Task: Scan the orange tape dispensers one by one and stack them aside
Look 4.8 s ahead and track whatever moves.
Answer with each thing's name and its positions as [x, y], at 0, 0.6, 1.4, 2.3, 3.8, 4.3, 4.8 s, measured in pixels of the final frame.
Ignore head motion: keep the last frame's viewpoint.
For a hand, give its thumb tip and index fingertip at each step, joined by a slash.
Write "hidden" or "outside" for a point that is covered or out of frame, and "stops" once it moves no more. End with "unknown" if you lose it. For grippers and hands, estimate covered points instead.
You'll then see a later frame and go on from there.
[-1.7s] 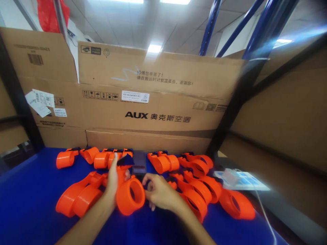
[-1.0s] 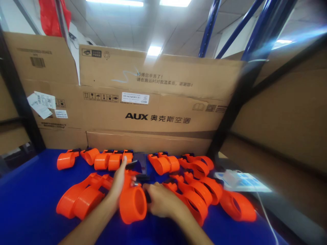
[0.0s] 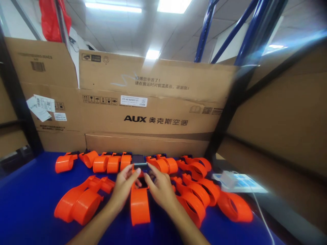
orange tape dispenser: [139, 200] [140, 203] [143, 202] [140, 207] [135, 206] [131, 197] [126, 188]
small black blade cover: [140, 165] [138, 167] [137, 170] [140, 171] [141, 170] [143, 169] [140, 182]
right hand: [146, 173]/[144, 163] [146, 176]/[142, 163] [148, 181]/[142, 167] [146, 179]/[143, 172] [142, 174]/[140, 166] [148, 171]/[147, 166] [142, 183]/[140, 180]

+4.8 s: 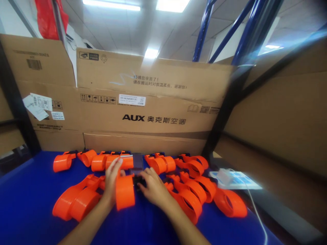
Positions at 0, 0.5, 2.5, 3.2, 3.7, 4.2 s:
orange tape dispenser: [125, 186] [135, 199] [126, 195] [134, 179] [115, 187] [92, 193]
left hand: [122, 159]/[122, 162] [137, 168]/[136, 163] [125, 163]/[125, 166] unknown
right hand: [141, 181]/[138, 178] [145, 166]/[143, 164] [151, 189]/[148, 190] [137, 183]/[136, 165] [122, 182]/[118, 180] [87, 192]/[96, 189]

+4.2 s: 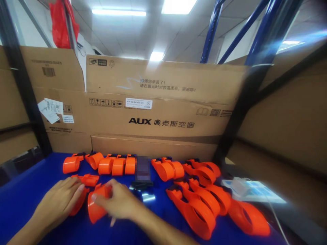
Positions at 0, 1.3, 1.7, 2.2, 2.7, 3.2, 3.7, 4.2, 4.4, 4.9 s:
orange tape dispenser: [100, 201] [78, 215] stops
orange tape dispenser: [130, 165] [129, 158] [150, 175] [159, 181] [154, 191] [143, 198] [140, 200] stops
small black blade cover: hidden [133, 147] [155, 153] [163, 157] [153, 160] [143, 163] stops
right hand: [94, 197]/[102, 194] [161, 159]/[157, 160] [157, 160]/[153, 156] [160, 161]/[157, 158] [153, 165]/[150, 159] [149, 177]/[149, 173] [150, 201]/[155, 211] [155, 217]/[161, 222] [154, 226]/[162, 228] [149, 179]/[151, 184]

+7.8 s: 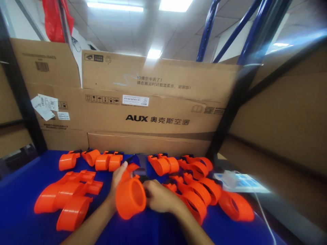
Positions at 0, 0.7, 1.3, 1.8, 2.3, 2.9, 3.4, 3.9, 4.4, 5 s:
orange tape dispenser: [130, 193] [139, 202] [142, 202] [142, 200] [140, 203] [140, 204] [138, 206] [135, 203] [136, 205] [137, 205]
small black blade cover: [133, 160] [139, 165] [138, 166] [136, 167] [135, 168] [138, 168] [138, 168] [135, 166] [138, 169] [140, 169]
left hand: [128, 162]/[129, 173] [139, 168]/[141, 171] [140, 168]/[141, 171] [139, 168]/[140, 168] [140, 168]/[140, 169] [140, 169]/[141, 170] [138, 167]/[141, 170] [135, 165]/[136, 168] [138, 167]/[140, 169] [137, 166]/[138, 171]
right hand: [144, 197]/[142, 198] [145, 175]/[144, 164] [145, 173]/[142, 164] [147, 179]/[141, 162] [147, 182]/[141, 164] [146, 176]/[144, 166] [148, 174]/[145, 168] [155, 171]/[153, 170] [156, 178]/[155, 179] [145, 173]/[142, 168]

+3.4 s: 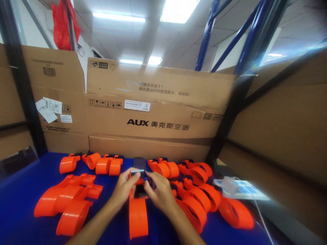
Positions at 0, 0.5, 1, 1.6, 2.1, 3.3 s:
orange tape dispenser: [138, 211] [135, 207] [136, 210] [137, 209] [124, 194] [137, 206]
left hand: [139, 171]/[141, 174] [136, 169]/[137, 172] [138, 171]/[140, 173] [137, 170]/[138, 175] [126, 164]/[128, 164] [138, 172]/[139, 167]
right hand: [148, 178]/[145, 172] [155, 175]/[152, 174] [156, 183]/[155, 183] [145, 177]/[142, 172] [152, 177]/[149, 174] [146, 175]/[144, 168]

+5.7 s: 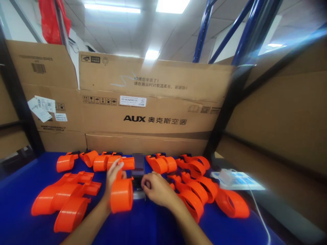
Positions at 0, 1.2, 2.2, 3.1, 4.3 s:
orange tape dispenser: [122, 190] [124, 155] [126, 159] stops
orange tape dispenser: [112, 161] hidden [113, 162] [143, 184] [137, 194]
left hand: [124, 163]/[124, 162] [124, 165]/[129, 148] [109, 169]/[121, 154] [143, 177]/[146, 161] [136, 165]/[138, 166]
right hand: [145, 184]/[142, 187] [152, 162]/[152, 156] [155, 161]/[153, 159] [148, 165]/[146, 160] [145, 172]/[146, 181]

